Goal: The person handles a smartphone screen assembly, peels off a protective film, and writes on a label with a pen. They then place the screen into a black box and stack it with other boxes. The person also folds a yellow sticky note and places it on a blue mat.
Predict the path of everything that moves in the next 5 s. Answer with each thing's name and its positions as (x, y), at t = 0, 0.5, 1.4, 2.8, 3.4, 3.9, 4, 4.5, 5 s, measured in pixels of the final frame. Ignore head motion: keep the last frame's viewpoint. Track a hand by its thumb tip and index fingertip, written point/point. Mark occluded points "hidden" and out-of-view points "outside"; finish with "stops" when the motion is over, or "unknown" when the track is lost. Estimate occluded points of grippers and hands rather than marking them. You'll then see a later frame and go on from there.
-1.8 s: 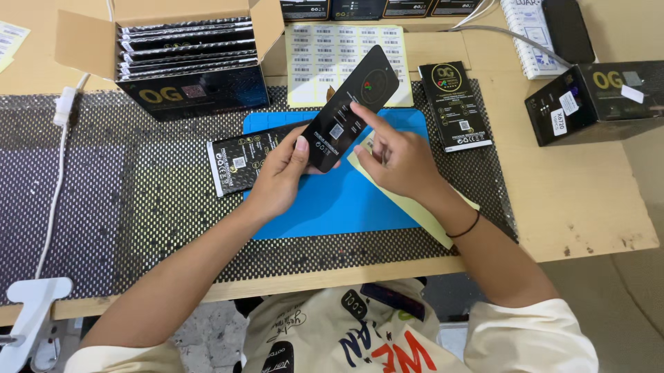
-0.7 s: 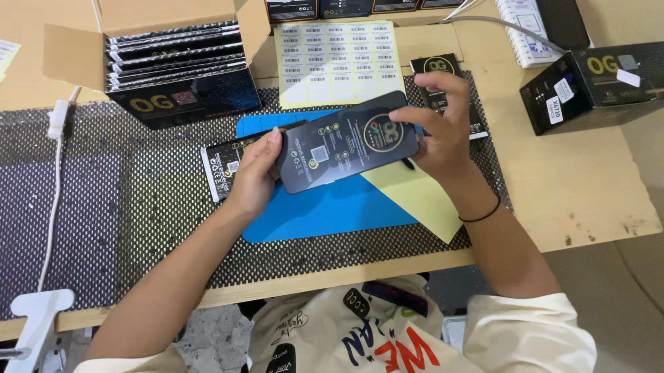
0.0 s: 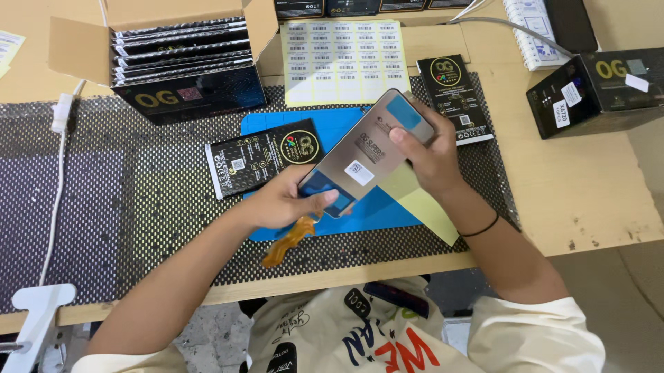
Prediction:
smartphone screen assembly with orange flex cable: (365, 153) (358, 107) (369, 99) (427, 66) (409, 70) (395, 82) (394, 83) (393, 83) (371, 97)
left hand: (339, 197)/(343, 203) (354, 198)/(352, 150) (335, 193)/(351, 196) (360, 210)/(358, 160) (367, 241)/(376, 227) (366, 246)/(371, 227) (368, 249)/(371, 227) (367, 250)/(370, 229) (365, 225)/(378, 220)
right hand: (388, 138)/(393, 132) (372, 154)/(366, 142) (387, 144)/(375, 140) (433, 105)/(421, 94) (417, 101)/(404, 86) (406, 109)/(395, 96) (408, 111)/(396, 96) (404, 112)/(393, 96) (382, 130)/(369, 117)

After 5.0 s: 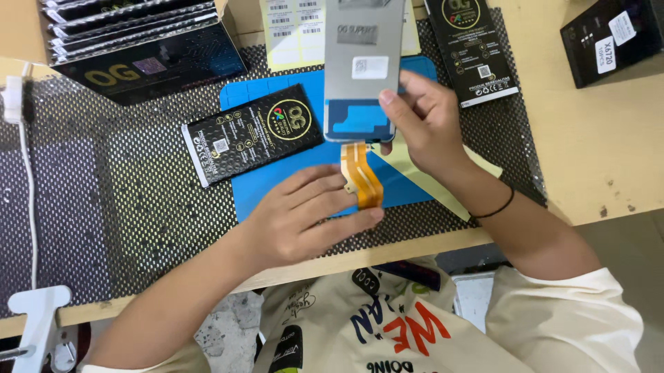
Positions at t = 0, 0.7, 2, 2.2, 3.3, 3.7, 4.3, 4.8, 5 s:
smartphone screen assembly with orange flex cable: (364, 54) (320, 148) (316, 80) (298, 78) (276, 94) (268, 105) (298, 127) (288, 105) (284, 91)
left hand: (364, 216)/(379, 212) (344, 186)/(348, 178) (323, 152)/(320, 104) (314, 149)/(311, 113) (316, 155)/(294, 131) (321, 159)/(295, 146) (320, 167)/(303, 169) (319, 163)/(306, 158) (316, 151)/(302, 130)
right hand: (381, 95)/(365, 78) (349, 144)/(332, 166) (359, 137)/(354, 111) (347, 148)/(350, 95) (336, 164)/(337, 162) (335, 160)/(343, 161) (331, 159)/(334, 172) (338, 161)/(349, 150) (337, 164)/(340, 158)

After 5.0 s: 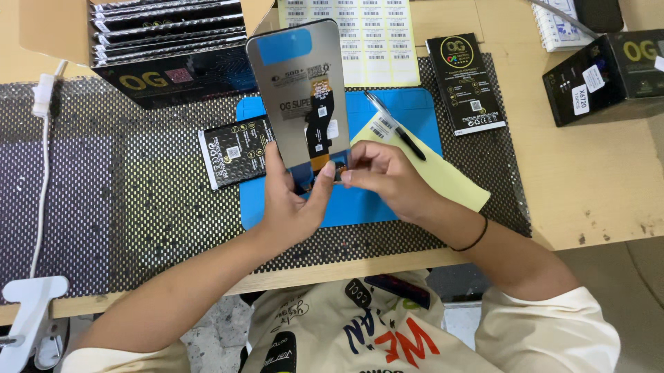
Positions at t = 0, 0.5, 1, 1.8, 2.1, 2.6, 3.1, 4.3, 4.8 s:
smartphone screen assembly with orange flex cable: (302, 107) (305, 103) (304, 108) (289, 100) (295, 99) (296, 97) (316, 105) (318, 106) (327, 121)
left hand: (327, 160)/(317, 141) (324, 160)/(310, 133) (325, 166)/(313, 137) (329, 177)/(296, 126) (330, 176)/(306, 130) (330, 162)/(313, 123) (340, 177)/(326, 136) (329, 165)/(324, 135) (342, 194)/(331, 146)
right hand: (342, 176)/(345, 171) (354, 167)/(345, 172) (348, 166)/(345, 158) (352, 167)/(345, 162) (356, 166)/(349, 169) (353, 165)/(345, 151) (355, 169)/(348, 174) (359, 158)/(349, 152) (368, 162)/(361, 159)

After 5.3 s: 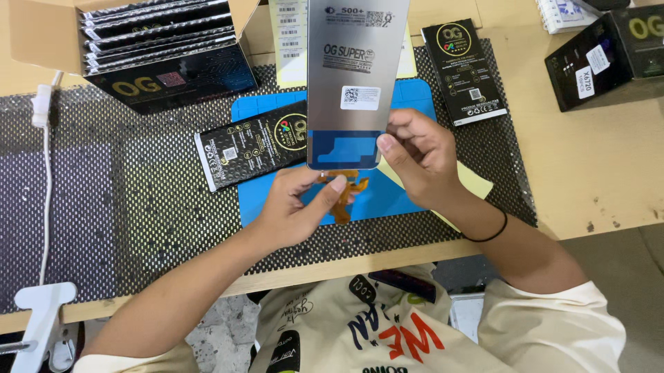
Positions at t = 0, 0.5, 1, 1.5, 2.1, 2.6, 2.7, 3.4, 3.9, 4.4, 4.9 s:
smartphone screen assembly with orange flex cable: (352, 73) (343, 76) (342, 81) (341, 80) (366, 57) (415, 35) (412, 37) (378, 56) (363, 62) (324, 117) (318, 163)
left hand: (338, 186)/(353, 166) (333, 176)/(342, 207) (347, 188)/(350, 167) (351, 192)/(354, 166) (351, 182)/(356, 167) (357, 202)/(355, 152) (359, 207)/(365, 185) (357, 230)/(354, 207) (357, 227)/(352, 203) (337, 178)/(343, 178) (333, 195)/(329, 180)
right hand: (384, 137)/(370, 129) (380, 134)/(364, 125) (374, 144)/(362, 132) (374, 142)/(364, 128) (391, 120)/(383, 109) (439, 75)/(426, 60) (437, 76)/(426, 59) (397, 103)/(388, 89) (386, 112)/(376, 99) (361, 149)/(346, 152) (355, 164)/(342, 182)

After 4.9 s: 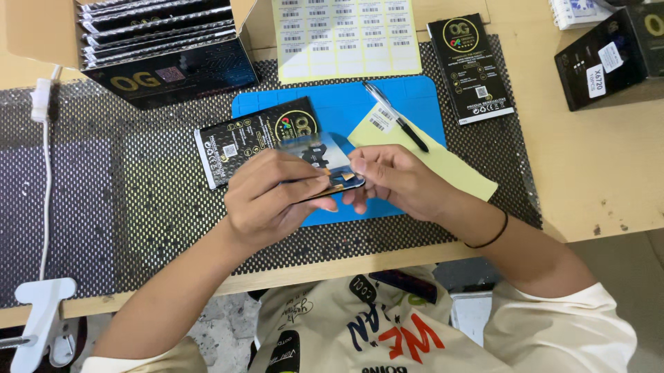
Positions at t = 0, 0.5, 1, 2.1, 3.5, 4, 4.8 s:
smartphone screen assembly with orange flex cable: (320, 163) (330, 93) (308, 125) (308, 131) (303, 130) (327, 140) (340, 149)
small white barcode sticker: (379, 122) (379, 122) (379, 122) (378, 123) (386, 130) (366, 135) (347, 153)
left hand: (335, 196)/(331, 181) (350, 190)/(344, 170) (287, 144)/(305, 126) (307, 140)/(308, 117) (305, 139)/(307, 118) (334, 168)/(325, 132) (344, 180)/(337, 154)
right hand: (358, 163)/(345, 181) (364, 147)/(349, 136) (349, 156)/(342, 152) (383, 121)/(383, 115) (379, 135)/(399, 128) (372, 130)/(364, 128) (356, 148)/(346, 139)

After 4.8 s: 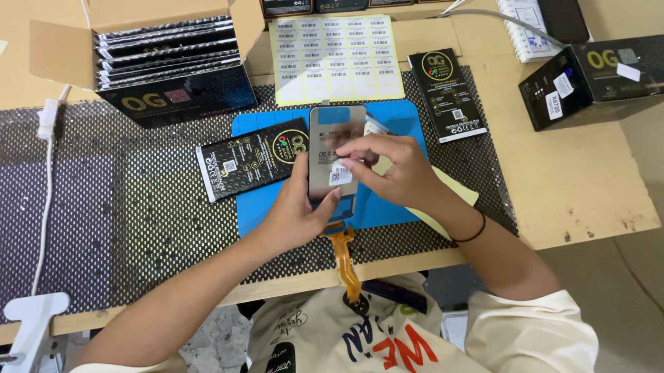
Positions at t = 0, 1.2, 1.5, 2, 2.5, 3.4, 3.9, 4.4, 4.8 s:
smartphone screen assembly with orange flex cable: (335, 162) (312, 169) (307, 165) (315, 170) stops
clear pen with black grip: (378, 124) (378, 124) (378, 124) (402, 106) (399, 154) (371, 150) (370, 150) (371, 149) (365, 152)
small white barcode sticker: (341, 165) (328, 167) (320, 161) stops
left hand: (339, 190)/(332, 167) (323, 159)/(324, 147) (303, 154)/(307, 135) (323, 166)/(321, 159) (320, 162)/(328, 163) (322, 165)/(326, 152) (322, 161)/(329, 155) (322, 160)/(327, 151) (321, 162)/(326, 151)
right hand: (349, 161)/(340, 153) (344, 172)/(338, 144) (378, 126)/(361, 112) (389, 133)/(389, 123) (342, 155)/(348, 146) (340, 147)/(356, 159) stops

